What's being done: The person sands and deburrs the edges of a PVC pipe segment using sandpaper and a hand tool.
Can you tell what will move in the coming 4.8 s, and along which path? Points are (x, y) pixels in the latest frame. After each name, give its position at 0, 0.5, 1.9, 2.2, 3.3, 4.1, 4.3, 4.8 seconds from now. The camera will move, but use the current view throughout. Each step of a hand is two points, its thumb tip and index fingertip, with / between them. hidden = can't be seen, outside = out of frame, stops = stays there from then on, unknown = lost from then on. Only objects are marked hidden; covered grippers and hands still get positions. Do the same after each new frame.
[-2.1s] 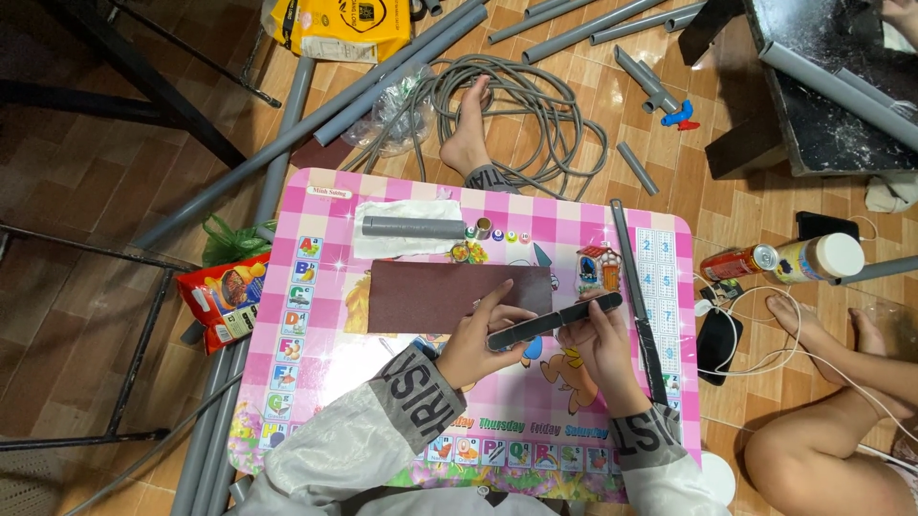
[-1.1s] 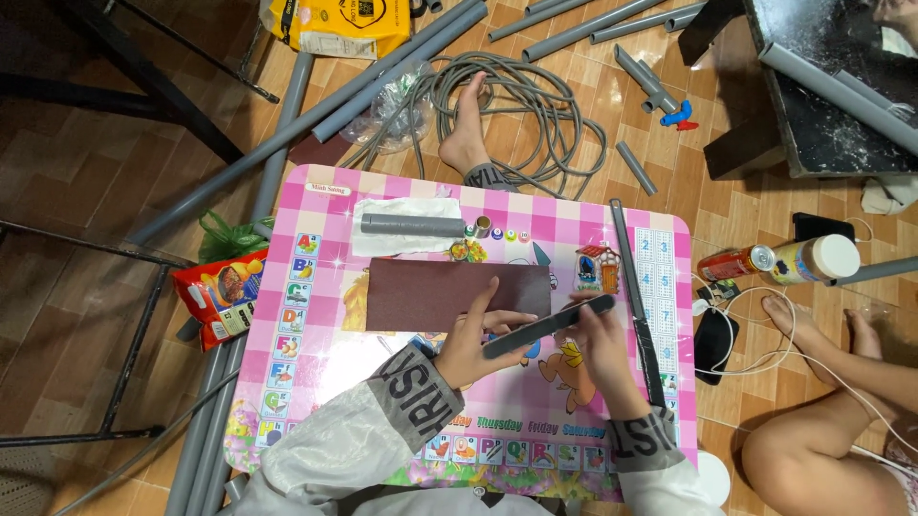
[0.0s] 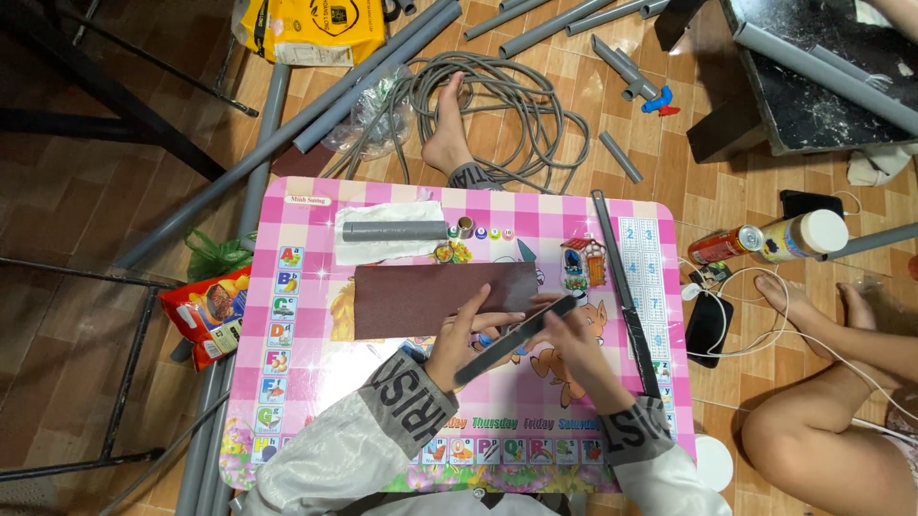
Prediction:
black nail file: (516, 338) (536, 322) (566, 301) (564, 301) (574, 287) (571, 287) (569, 300) (569, 300)
small gray PVC ring: hidden hidden hidden hidden (484, 307) (426, 276) (425, 295) (425, 295)
left hand: (511, 340)/(489, 283) (516, 344)/(490, 280) (505, 323)/(469, 270) (503, 323)/(470, 269) (506, 317)/(467, 281) (446, 277)/(449, 250) (408, 263)/(396, 264) (324, 95)/(173, 30)
right hand: (550, 312)/(534, 299) (571, 305)/(558, 293) (611, 291)/(605, 288) (605, 291)/(600, 284) (618, 290)/(614, 282) (596, 293)/(595, 285) (622, 309)/(624, 288) (530, 218)/(622, 125)

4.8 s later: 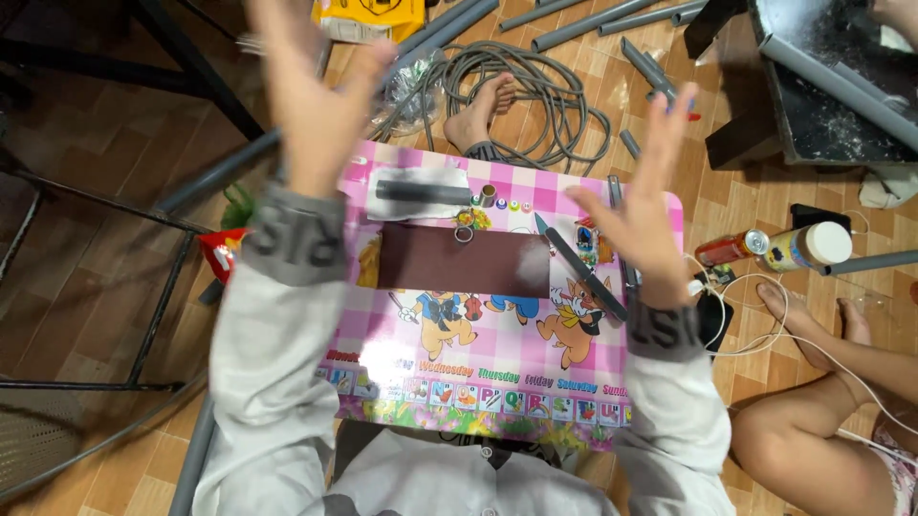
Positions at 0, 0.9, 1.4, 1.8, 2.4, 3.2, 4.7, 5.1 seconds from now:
black nail file: (585, 275) (585, 275) (585, 275) (585, 275) (598, 271) (577, 243) stops
left hand: (394, 51)/outside (502, 480)/(570, 364) (627, 421)/(634, 412) (678, 508)/(712, 504) (683, 515)/(714, 515) (661, 503)/(684, 501) outside (461, 239)/(456, 231)
right hand: (564, 186)/(659, 101) (549, 457)/(460, 382) (670, 50)/(698, 15) (633, 141)/(635, 144) (580, 246)/(576, 216) (501, 222)/(495, 217) (397, 453)/(396, 442) (492, 244)/(504, 244)

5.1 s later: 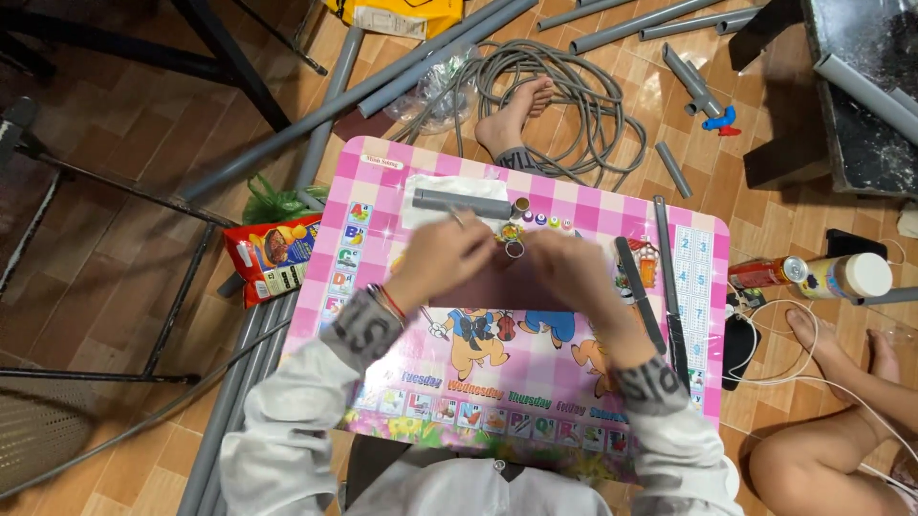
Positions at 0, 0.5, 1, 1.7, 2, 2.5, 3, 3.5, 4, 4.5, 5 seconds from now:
maroon sandpaper sheet: (509, 282) (509, 282) (533, 273) (515, 286) (513, 286) (509, 291) (504, 286) stops
small gray PVC ring: (514, 248) (565, 257) (613, 266) (606, 277) (598, 278) (598, 283) (576, 295) (581, 293) (642, 281) (570, 299) (608, 277)
left hand: (493, 248)/(487, 240) (511, 257)/(517, 258) (539, 242)/(546, 238) (553, 320)/(562, 298) (553, 317)/(533, 315) (553, 369)/(558, 327) (550, 383)/(553, 324) (551, 382)/(551, 326) (547, 379)/(556, 322) (553, 376)/(550, 325) (555, 348)/(567, 323)
right hand: (523, 255)/(536, 256) (544, 250)/(546, 251) (611, 279)/(608, 275) (611, 285)/(609, 282) (654, 267)/(657, 292) (598, 295)/(593, 290) (572, 304)/(576, 305) (572, 301)/(580, 302) (650, 288)/(652, 288) (565, 305)/(571, 309) (606, 287)/(609, 290)

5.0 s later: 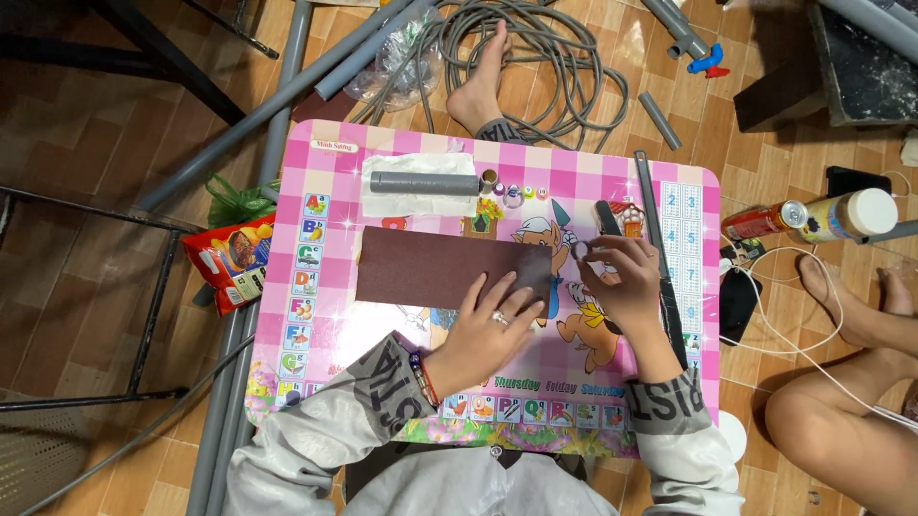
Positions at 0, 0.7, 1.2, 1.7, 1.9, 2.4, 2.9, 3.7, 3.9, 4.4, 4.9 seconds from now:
maroon sandpaper sheet: (455, 271) (471, 269) (474, 272) (474, 277) (474, 278) (472, 287) (393, 228) (216, 79) (207, 29) (281, 88) (458, 253)
small gray PVC ring: (579, 249) (571, 292) (588, 257) (600, 246) (614, 236) (629, 226) (642, 228) (588, 218) stops
left hand: (533, 328)/(542, 301) (506, 304)/(493, 242) (493, 311)/(498, 236) (492, 311)/(492, 238) (492, 315)/(494, 239) (468, 274)/(478, 250) (351, 221)/(361, 185) (167, 68)/(159, 34) (204, 60)/(217, 50) (294, 90)/(303, 96) (426, 246)/(443, 195)
right hand: (583, 258)/(585, 261) (556, 293)/(564, 291) (580, 267)/(589, 262) (596, 253)/(603, 254) (606, 245)/(612, 246) (606, 242)/(613, 242) (616, 240)/(624, 242) (585, 233)/(593, 230) (586, 236)/(594, 233) (583, 239)/(590, 236) (587, 232)/(594, 232)

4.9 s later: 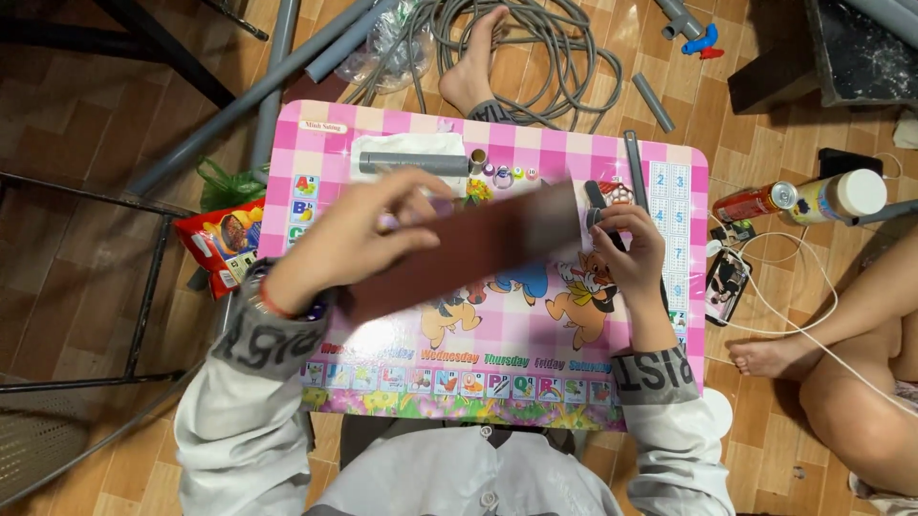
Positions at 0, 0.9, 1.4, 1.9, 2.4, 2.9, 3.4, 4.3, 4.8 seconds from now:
maroon sandpaper sheet: (462, 249) (462, 280) (434, 273) (434, 273) (434, 273) (440, 270) (439, 270) stops
small gray PVC ring: (592, 218) (563, 237) (549, 250) (551, 248) (558, 237) (562, 240) (559, 238) (517, 266) (517, 259)
left hand: (429, 244)/(446, 192) (491, 349)/(501, 289) (230, 168)/(303, 121) outside (414, 218)/(430, 177) (496, 275)/(499, 266) (493, 273)/(506, 261) (487, 302)/(491, 280) (487, 303)/(491, 280)
right hand: (590, 226)/(597, 226) (565, 244)/(570, 243) (547, 259)/(550, 248) (381, 465)/(394, 456) (546, 240)/(546, 235) (547, 242)/(553, 234) (535, 257)/(549, 240) (512, 274)/(516, 268) (519, 270)/(518, 270)

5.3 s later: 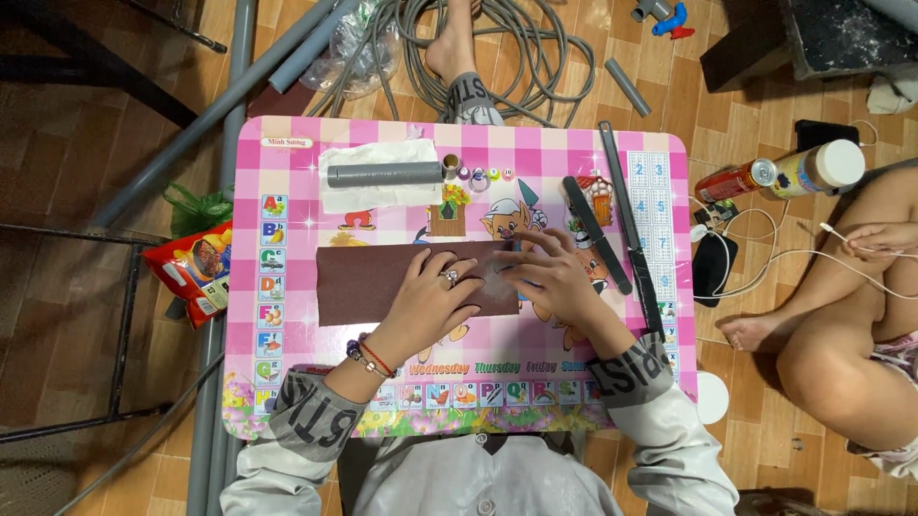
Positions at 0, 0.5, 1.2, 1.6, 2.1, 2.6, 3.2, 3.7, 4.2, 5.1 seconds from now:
right hand: (507, 271)/(502, 277) (502, 285)/(500, 290) (498, 289)/(498, 292) (495, 287)/(495, 288) (494, 290)/(500, 287) (495, 281)/(493, 280) stops

